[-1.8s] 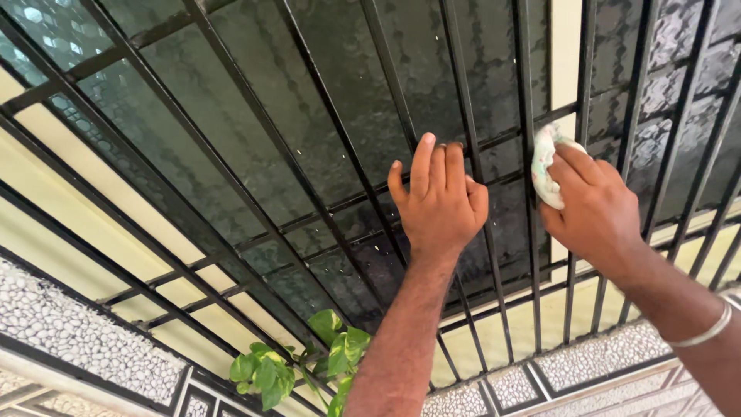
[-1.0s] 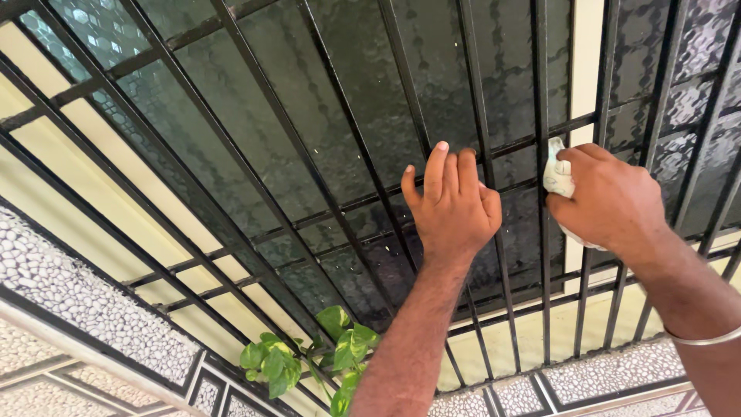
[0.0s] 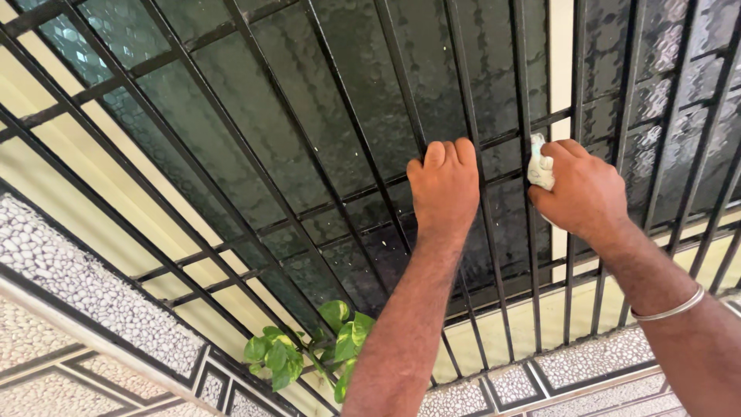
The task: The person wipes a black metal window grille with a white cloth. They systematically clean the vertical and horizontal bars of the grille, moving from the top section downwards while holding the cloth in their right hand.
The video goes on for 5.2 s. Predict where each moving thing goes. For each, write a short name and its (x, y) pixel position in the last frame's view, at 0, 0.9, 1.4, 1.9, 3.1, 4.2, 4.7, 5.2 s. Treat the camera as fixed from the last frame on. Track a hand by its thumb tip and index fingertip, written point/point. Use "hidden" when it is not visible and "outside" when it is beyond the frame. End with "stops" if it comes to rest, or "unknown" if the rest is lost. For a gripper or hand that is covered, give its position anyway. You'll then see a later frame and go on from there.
white patterned cloth: (540, 166) (556, 171) (508, 190) (554, 136) (597, 97) (593, 105) stops
left hand: (463, 158)/(462, 162) (471, 160)/(473, 161) (477, 162)/(475, 164) (470, 166)/(471, 163) (475, 161)/(477, 153) stops
right hand: (534, 190)/(543, 162) (549, 195)/(559, 154) (522, 223)/(511, 180) (565, 171)/(556, 131) (602, 136)/(611, 93) (596, 143)/(608, 102) stops

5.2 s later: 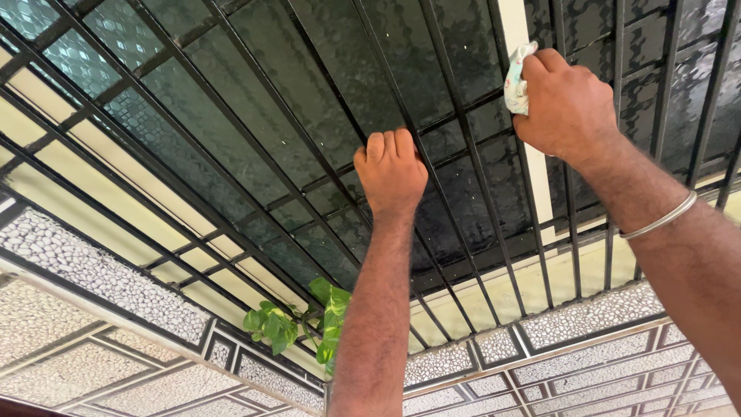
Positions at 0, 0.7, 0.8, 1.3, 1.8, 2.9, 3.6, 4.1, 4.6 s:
white patterned cloth: (518, 80) (520, 81) (523, 83) (529, 83) (539, 114) (520, 92) (517, 98) (520, 98) (529, 105)
left hand: (401, 142)/(404, 137) (405, 142)/(403, 130) (406, 144)/(404, 130) (427, 162)/(405, 118) (490, 89)/(428, 49) (479, 73)/(443, 66) (473, 72)/(447, 63) (472, 75)/(450, 70) (467, 70)/(443, 68)
right hand: (525, 117)/(534, 78) (527, 119)/(526, 78) (529, 116)/(527, 84) (530, 118)/(526, 78) (535, 144)/(532, 118) (530, 134)/(523, 92) (519, 121)/(527, 90) (526, 132)/(529, 96) (534, 157)/(528, 115)

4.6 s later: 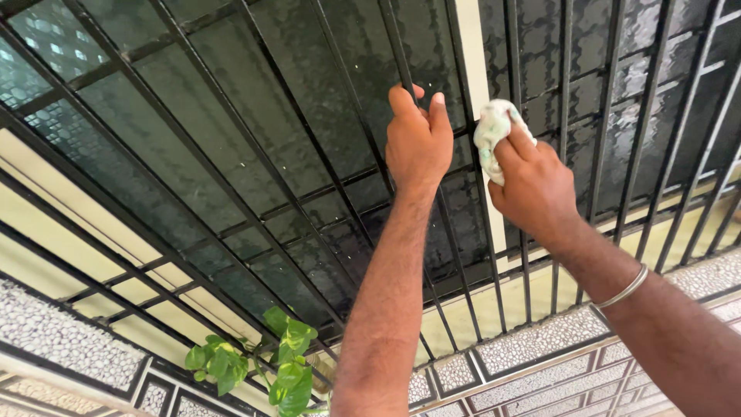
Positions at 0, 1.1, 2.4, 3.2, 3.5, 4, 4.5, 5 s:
white patterned cloth: (494, 134) (474, 121) (488, 125) (492, 143) (487, 158) (480, 168) (482, 164) (501, 147)
right hand: (499, 182)/(494, 144) (486, 150)/(487, 121) (488, 168)/(486, 126) (485, 184)/(487, 152) (492, 203)/(490, 169) (486, 185)/(491, 159) (486, 200)/(487, 155) (507, 183)/(506, 145)

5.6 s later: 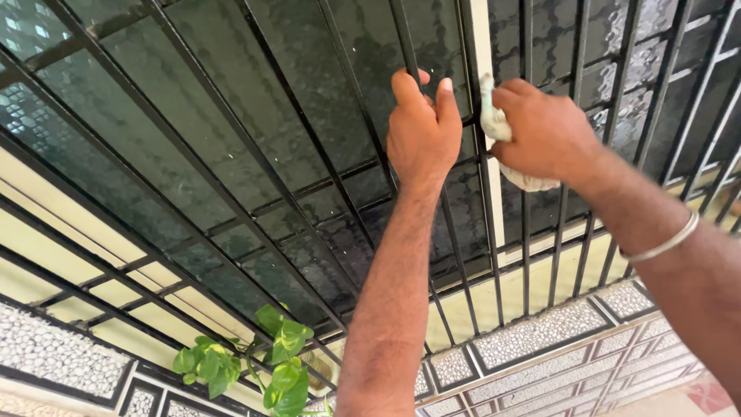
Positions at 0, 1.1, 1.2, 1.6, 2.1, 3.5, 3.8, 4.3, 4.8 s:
white patterned cloth: (496, 122) (495, 151) (494, 151) (499, 155) (511, 150) (570, 83) (560, 90) (542, 102) (535, 101)
left hand: (448, 83)/(422, 80) (449, 76)/(421, 78) (450, 77)/(423, 79) (450, 81)/(424, 82) (449, 74)/(424, 76) (469, 85)/(415, 61) (515, 108)/(477, 67) (505, 47)/(491, 65) (504, 43)/(470, 81)
right hand: (498, 146)/(497, 110) (514, 178)/(508, 148) (515, 174)/(507, 146) (516, 181)/(514, 152) (533, 190)/(522, 152) (560, 117)/(571, 83) (553, 121)/(563, 75) (525, 133)/(544, 84) (520, 134)/(541, 82)

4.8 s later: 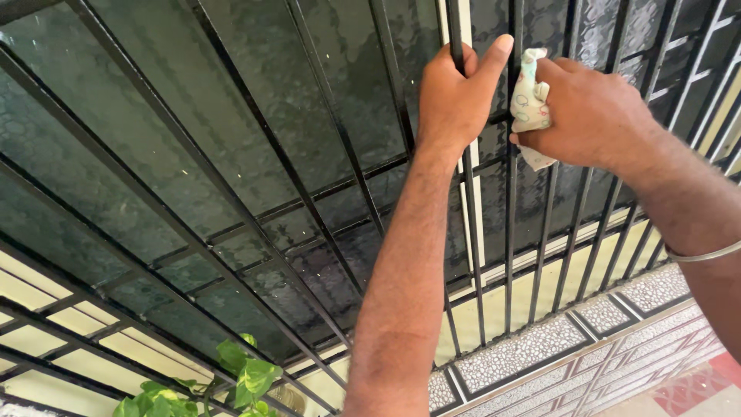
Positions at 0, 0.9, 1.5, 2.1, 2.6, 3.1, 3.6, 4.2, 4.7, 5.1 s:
white patterned cloth: (531, 104) (533, 190) (597, 63) (530, 72) (542, 84) (528, 83) (530, 120) (523, 131) (558, 124) (590, 62)
left hand: (505, 42)/(468, 81) (502, 43)/(464, 80) (495, 44)/(458, 79) (497, 42)/(461, 77) (500, 42)/(465, 77) (487, 40)/(458, 71) (483, 39)/(458, 69) (476, 44)/(450, 79) (481, 45)/(453, 73) (482, 33)/(453, 72)
right hand: (517, 139)/(538, 86) (544, 230)/(542, 196) (580, 93)/(610, 50) (535, 108)/(557, 62) (537, 111)/(543, 82) (531, 128)/(541, 74) (524, 156)/(542, 121) (514, 164)/(528, 131) (549, 148)/(564, 99) (584, 93)/(600, 42)

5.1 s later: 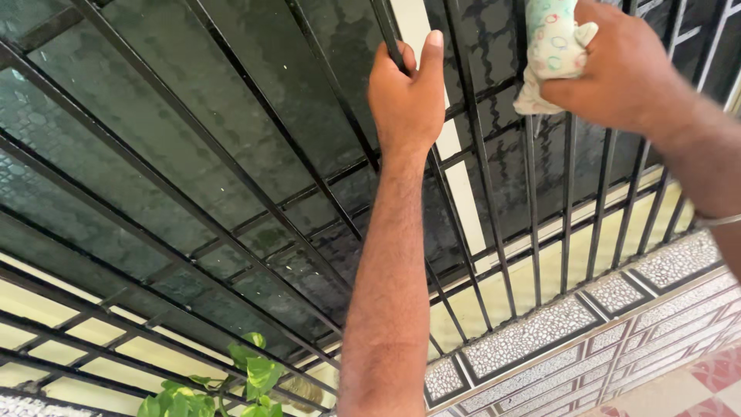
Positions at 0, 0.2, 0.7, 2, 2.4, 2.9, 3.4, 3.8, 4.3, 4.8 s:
white patterned cloth: (552, 53) (561, 74) (537, 76) (544, 99) (543, 85) (530, 97) (565, 86) (541, 25) (577, 8) (557, 8)
left hand: (434, 36)/(411, 76) (432, 34)/(411, 71) (438, 35)/(416, 73) (423, 44)/(401, 71) (481, 78)/(438, 37) (533, 10)/outside (483, 1)/(475, 57) (497, 2)/(498, 13) (521, 39)/(496, 43) (504, 43)/(494, 44)
right hand: (549, 85)/(561, 32) (568, 104)/(564, 48) (544, 90)/(510, 67) (551, 142)/(550, 99) (551, 124)/(555, 69) (523, 141)/(517, 96) (557, 116)/(570, 67) (554, 72)/(564, 23) (570, 62)/(590, 22) (541, 91)/(562, 11)

